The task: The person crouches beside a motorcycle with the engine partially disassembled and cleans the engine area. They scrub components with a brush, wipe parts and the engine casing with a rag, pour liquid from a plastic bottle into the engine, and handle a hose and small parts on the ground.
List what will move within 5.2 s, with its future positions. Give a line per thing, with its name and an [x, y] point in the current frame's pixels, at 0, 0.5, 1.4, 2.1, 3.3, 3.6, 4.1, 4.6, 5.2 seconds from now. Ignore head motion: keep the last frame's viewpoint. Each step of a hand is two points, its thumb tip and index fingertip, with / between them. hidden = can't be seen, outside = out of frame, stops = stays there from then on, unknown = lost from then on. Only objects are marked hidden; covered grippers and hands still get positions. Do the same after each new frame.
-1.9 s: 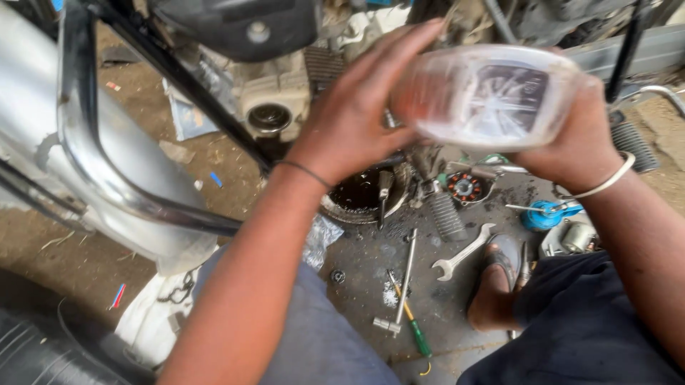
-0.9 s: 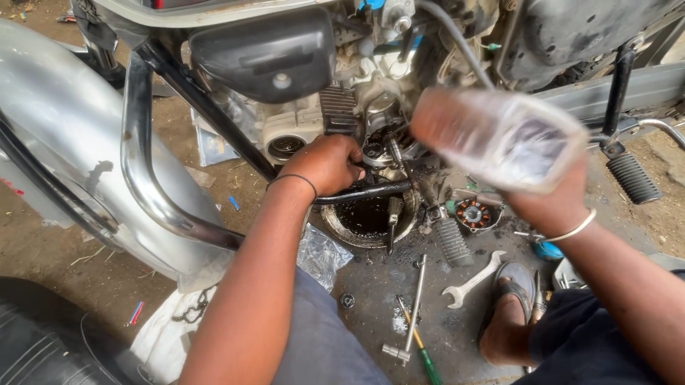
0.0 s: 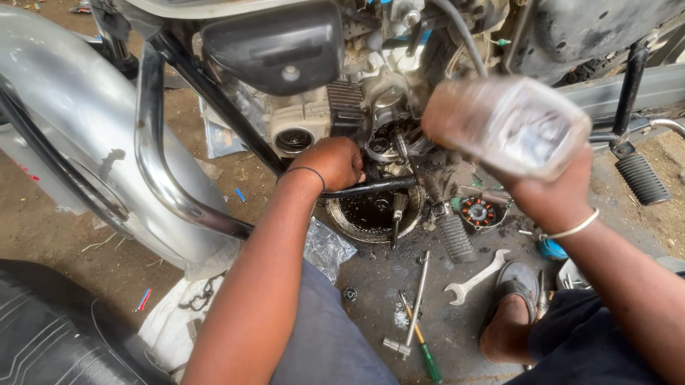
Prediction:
clear plastic oil bottle with yellow label and cap: [505, 125] [486, 132] [562, 74] [577, 98] [541, 111] [542, 112] [541, 112] [544, 114] [540, 119]
left hand: [362, 181]/[357, 174] [364, 185]/[358, 180] [376, 185]/[380, 144] [390, 180]/[371, 137] [393, 178]/[378, 141] [382, 191]/[385, 159] [394, 175]/[378, 137] [388, 196]/[388, 174] [378, 199]/[380, 155]
right hand: [473, 163]/[501, 120] [464, 170]/[486, 132] [531, 110]/[558, 71] [557, 118]/[546, 100] [501, 142]/[533, 122] [498, 144]/[525, 124] [496, 147]/[523, 124] [503, 148]/[531, 123] [496, 151]/[525, 126]

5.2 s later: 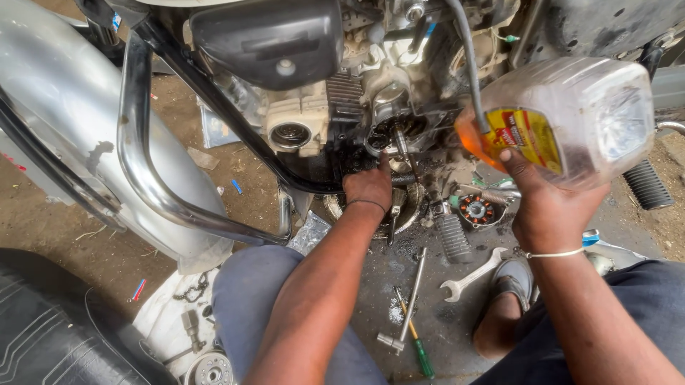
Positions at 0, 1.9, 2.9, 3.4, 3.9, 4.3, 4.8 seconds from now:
clear plastic oil bottle with yellow label and cap: [554, 124] [462, 250] stops
dirty grey-beige rag: hidden [333, 357] [426, 162] [399, 154] [387, 157] [435, 224] [394, 176]
left hand: [376, 196]/[380, 150] [302, 382]/[283, 370] [320, 233]/[311, 219] [349, 217]/[338, 203] [403, 215]/[394, 200] [395, 190]/[387, 185] [392, 180]/[385, 172]
right hand: [504, 155]/[537, 129] [584, 220]/[577, 226] [423, 171]/[442, 166] [386, 182]/[406, 171] [379, 171]/[387, 173] [442, 210]/[437, 207] [394, 182]/[395, 178]

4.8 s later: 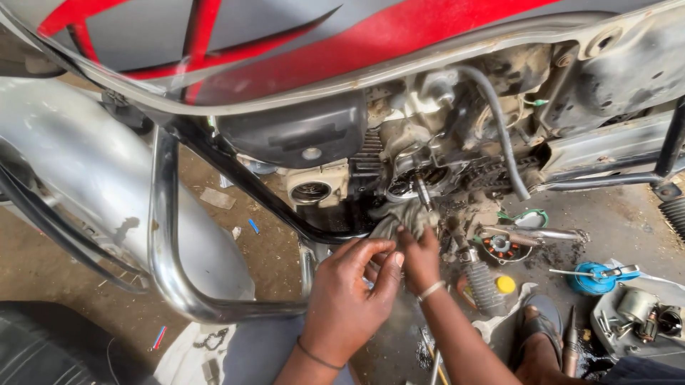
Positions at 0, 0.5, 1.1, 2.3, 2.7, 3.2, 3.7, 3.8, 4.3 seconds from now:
dirty grey-beige rag: [402, 221] [382, 214] [372, 218] [409, 196] [395, 217] [475, 231] [438, 229] [450, 202] [415, 226]
left hand: [402, 259]/[394, 248] [406, 266]/[396, 251] [414, 280]/[405, 264] [399, 271]/[392, 251] [393, 264]/[389, 246] [370, 251]/[365, 235] [366, 253]/[361, 237] [366, 253]/[361, 237] [370, 257]/[365, 236]
right hand: [403, 228]/[404, 223] [388, 219]/[388, 214] [381, 215]/[381, 220] [394, 204]/[392, 206] [389, 231]/[388, 235] [510, 226]/[505, 224] [456, 221]/[458, 208] [448, 227]/[450, 216] [437, 237]/[442, 228]

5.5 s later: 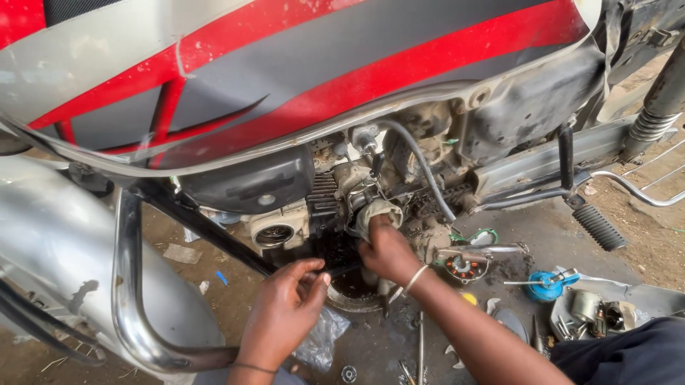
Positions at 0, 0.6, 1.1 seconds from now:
dirty grey-beige rag: [376, 217] [380, 313] [429, 329]
left hand: [328, 280]/[321, 264] [369, 314]/[353, 284] [436, 368]/[393, 293]
right hand: [369, 247]/[373, 229] [385, 312]/[373, 298] [439, 316]/[413, 310]

